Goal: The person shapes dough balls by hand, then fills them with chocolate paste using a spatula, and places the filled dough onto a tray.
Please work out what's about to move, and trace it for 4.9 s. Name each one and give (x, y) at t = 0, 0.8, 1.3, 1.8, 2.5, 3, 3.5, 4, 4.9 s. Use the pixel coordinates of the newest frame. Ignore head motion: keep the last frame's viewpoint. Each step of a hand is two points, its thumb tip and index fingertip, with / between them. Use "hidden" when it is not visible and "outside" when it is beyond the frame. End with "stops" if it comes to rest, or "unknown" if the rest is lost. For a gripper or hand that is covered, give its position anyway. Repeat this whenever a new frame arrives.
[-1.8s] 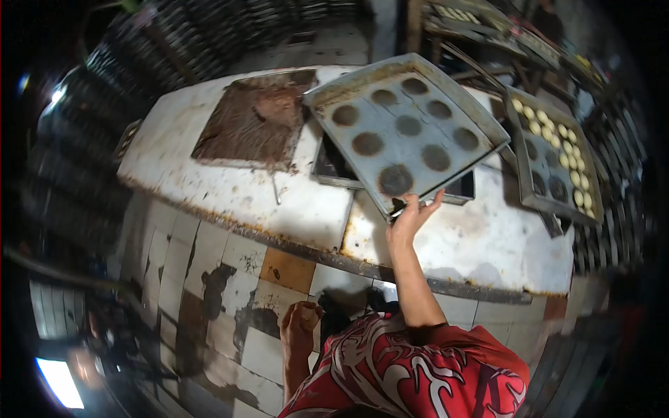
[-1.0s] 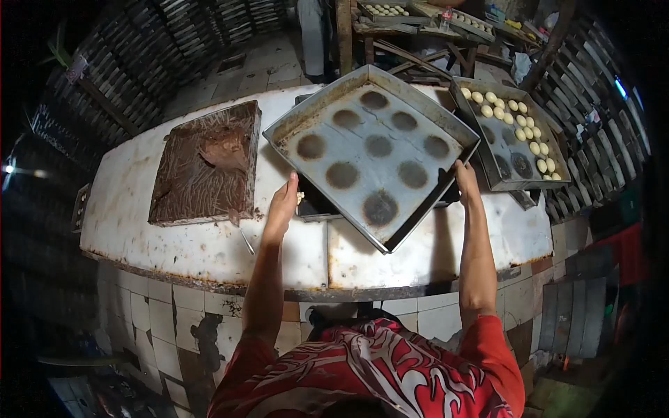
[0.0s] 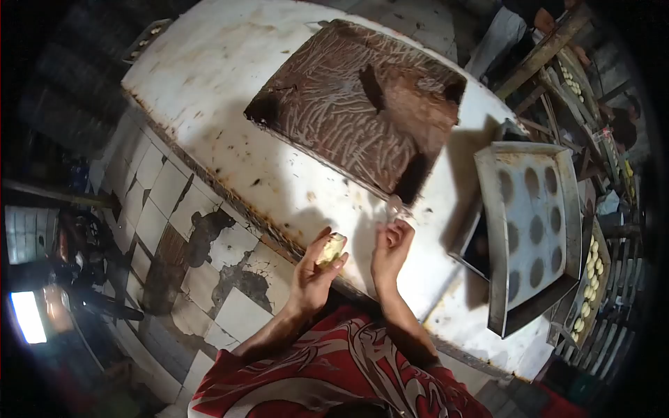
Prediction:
metal spoon: (393, 212) (328, 157) (282, 122) (397, 208) (387, 224) stops
pale dough ball: (331, 250) (262, 183) (260, 167) (279, 151) (441, 335) (482, 333) (521, 328) (554, 320) (513, 287)
left hand: (337, 259)/(334, 235) (237, 162)/(238, 143) (228, 139)/(246, 135) (252, 134)/(255, 107) (462, 347)/(469, 326) (505, 352)/(518, 341) (460, 368)/(467, 355) (463, 363)/(474, 354) (480, 362)/(477, 355)
right hand: (384, 226)/(393, 222) (307, 101)/(313, 101) (281, 120)/(286, 124) (384, 227)/(390, 211) (451, 371)/(462, 360) (491, 361)/(497, 354) (522, 321)/(518, 322) (559, 323)/(568, 319) (589, 322)/(586, 323)

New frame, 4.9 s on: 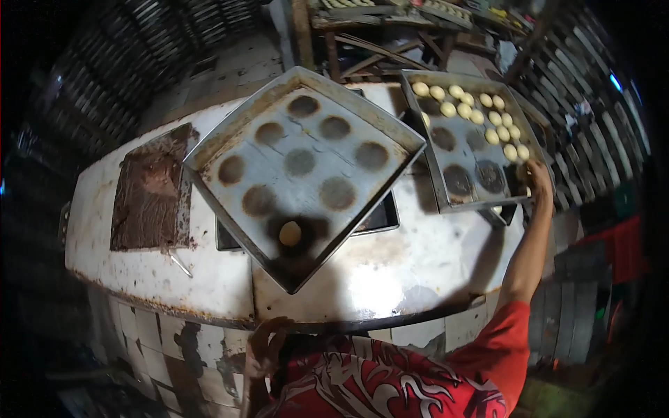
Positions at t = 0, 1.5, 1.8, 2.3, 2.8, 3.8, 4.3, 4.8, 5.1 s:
metal spoon: (178, 261) (128, 196) (127, 235) (158, 242) (187, 256) stops
pale dough ball: (524, 173) (136, 283) (131, 281) (109, 265) (177, 307) hidden hidden (247, 201) (249, 202)
left hand: (281, 330)/(286, 323) (119, 281)/(125, 273) (114, 281)/(121, 273) (92, 269)/(100, 255) (159, 308)/(159, 272) (368, 318)/(368, 293) (294, 345)/(304, 329) (241, 329)/(250, 311) (274, 330)/(283, 322)
right hand: (526, 158)/(524, 162) (125, 201)/(129, 197) (123, 235)/(126, 233) (157, 253)/(150, 249) (157, 291)/(161, 297) (377, 297)/(376, 286) (374, 300)/(373, 294) (233, 209)/(241, 191) (441, 131)/(444, 134)

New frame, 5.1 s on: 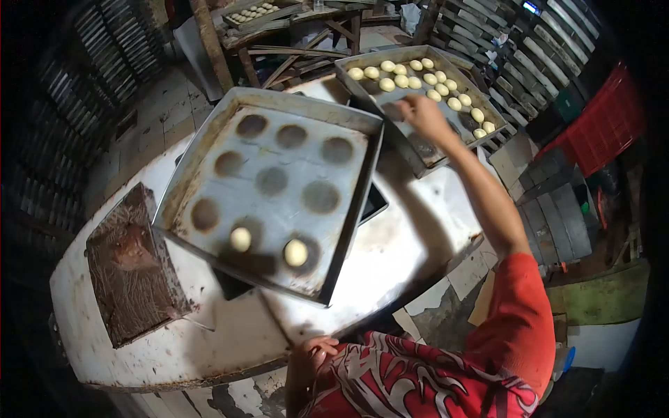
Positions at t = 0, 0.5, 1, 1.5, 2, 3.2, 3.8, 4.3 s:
metal spoon: (197, 322) (197, 322) (197, 322) (143, 337) (106, 345) (202, 313) stops
pale dough ball: hidden hidden (266, 335) (197, 350) (173, 374) (249, 363) (264, 384) (251, 396)
left hand: (324, 350)/(328, 339) (377, 333)/(376, 320) (257, 375)/(264, 351) (179, 369)/(168, 355) (154, 391)/(150, 379) (221, 389)/(224, 359) outside/(246, 402) outside
right hand: (398, 106)/(401, 107) (448, 94)/(444, 91) (237, 353)/(240, 353) (134, 352)/(131, 348) (99, 340)/(101, 337) (214, 357)/(225, 365) (257, 412)/(254, 411) outside

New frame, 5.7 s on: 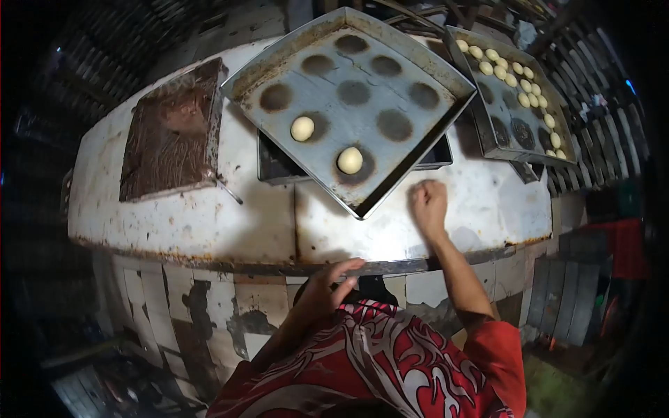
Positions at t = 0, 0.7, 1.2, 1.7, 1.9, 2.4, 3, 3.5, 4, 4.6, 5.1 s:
metal spoon: (226, 189) (226, 189) (226, 189) (226, 189) (226, 189) (195, 181) (155, 194) (128, 204) (216, 183) (218, 201) (218, 201)
pale dough ball: hidden hidden hidden (399, 221) (292, 241) (223, 230) (164, 227) (147, 223) (156, 216) (299, 254) (423, 217)
left hand: (353, 280)/(358, 261) (332, 264)/(338, 245) (387, 262)/(383, 246) (357, 243)/(367, 216) (255, 241)/(261, 226) (192, 232)/(189, 215) (137, 216)/(149, 211) (116, 229)/(132, 214) (111, 215)/(122, 199) (271, 254)/(282, 233) (446, 221)/(441, 208)
right hand: (419, 191)/(420, 189) (404, 103)/(421, 102) (551, 133)/(552, 127) (439, 246)/(440, 225) (262, 246)/(263, 238) (181, 193)/(182, 191) (174, 167)/(174, 166) (124, 198)/(125, 197) (219, 205)/(206, 187) (280, 268)/(280, 254) (444, 255)/(443, 238)

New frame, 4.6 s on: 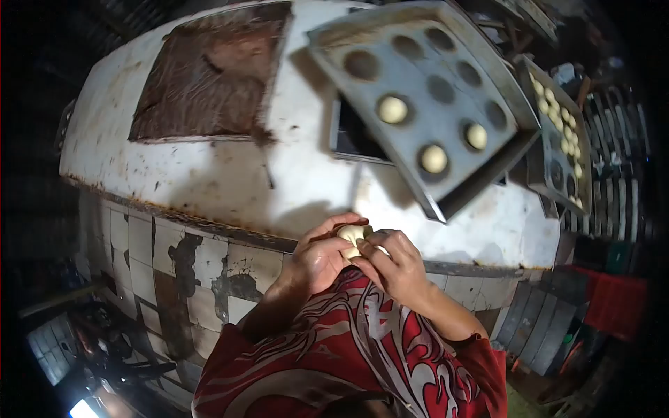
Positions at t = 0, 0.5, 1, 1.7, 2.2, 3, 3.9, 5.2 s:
pale dough ball: (354, 240) (462, 224) hidden hidden (358, 64) stops
pale dough ball: hidden hidden hidden hidden hidden (375, 224) (173, 161) (270, 225)
left hand: (349, 244)/(363, 221) (494, 238)/(491, 224) (446, 267)/(453, 255) (354, 249)/(370, 232) (376, 243)/(376, 233) (381, 220)/(384, 201) (138, 159)/(144, 153) (258, 223)/(270, 202)
right hand: (360, 262)/(365, 247) (485, 267)/(490, 253) (478, 241)/(480, 235) (460, 78)/(462, 76) (553, 105)/(551, 107) (425, 254)/(418, 241) (148, 124)/(151, 125) (250, 225)/(252, 215)

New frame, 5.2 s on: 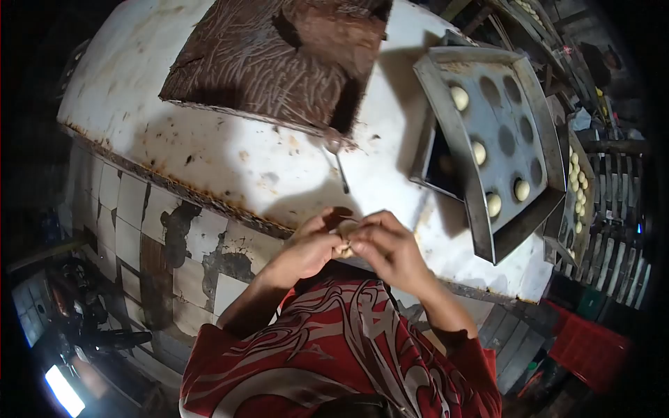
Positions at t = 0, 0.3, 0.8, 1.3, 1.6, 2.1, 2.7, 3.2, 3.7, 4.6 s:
pale dough ball: (346, 240) (430, 280) (482, 285) (483, 255) (491, 236) (503, 198) (514, 143) (514, 143) hidden hidden
pale dough ball: hidden hidden hidden hidden hidden hidden hidden hidden (446, 266) (189, 171)
left hand: (350, 243)/(360, 221) (452, 289)/(459, 270) (514, 308)/(516, 292) (500, 272)/(510, 264) (468, 290)/(478, 284) (429, 291)/(442, 282) (432, 287)/(439, 276) (464, 299)/(463, 290) (440, 265)/(444, 246) (192, 181)/(188, 156)
right hand: (354, 251)/(355, 239) (475, 295)/(479, 281) (521, 309)/(526, 301) (506, 278)/(508, 271) (481, 275)/(484, 269) (494, 276)/(498, 268) (577, 176)/(574, 176) (577, 242)/(577, 242) (459, 296)/(468, 278) (179, 46)/(185, 48)

